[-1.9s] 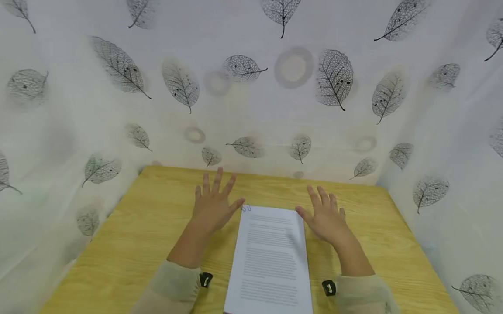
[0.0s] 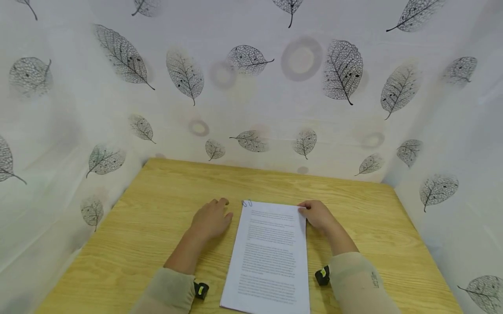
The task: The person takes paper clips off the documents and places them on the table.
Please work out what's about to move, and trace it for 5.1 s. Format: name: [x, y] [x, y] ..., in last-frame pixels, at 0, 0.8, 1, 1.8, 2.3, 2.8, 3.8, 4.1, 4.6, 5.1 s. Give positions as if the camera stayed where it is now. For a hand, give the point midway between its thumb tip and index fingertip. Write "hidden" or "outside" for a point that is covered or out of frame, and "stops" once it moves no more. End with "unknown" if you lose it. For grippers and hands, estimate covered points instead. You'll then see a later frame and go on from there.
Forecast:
dark paper clip: [244, 204] [244, 204] [244, 204] [242, 202] [243, 202] [241, 206] [234, 207] [229, 204] [222, 204] [219, 206]
left hand: [229, 209] [233, 202] [236, 200] [241, 201] [242, 203] [241, 206] [233, 205] [228, 203] [223, 203] [220, 206]

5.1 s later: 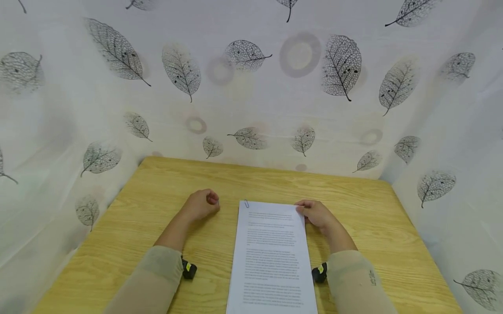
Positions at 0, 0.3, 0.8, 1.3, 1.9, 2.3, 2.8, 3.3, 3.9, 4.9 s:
left hand: [218, 204] [218, 206] [217, 206] [216, 199] [226, 193] [236, 197] [246, 200] stops

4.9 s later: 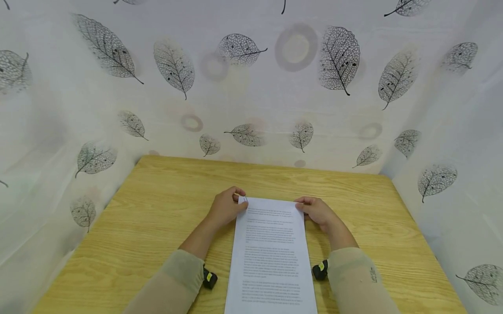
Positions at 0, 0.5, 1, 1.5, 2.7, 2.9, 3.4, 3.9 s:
dark paper clip: [245, 200] [244, 199] [241, 199] [236, 195] [225, 201] [223, 202] stops
left hand: [246, 200] [245, 199] [242, 198] [236, 196] [225, 200] [224, 202] stops

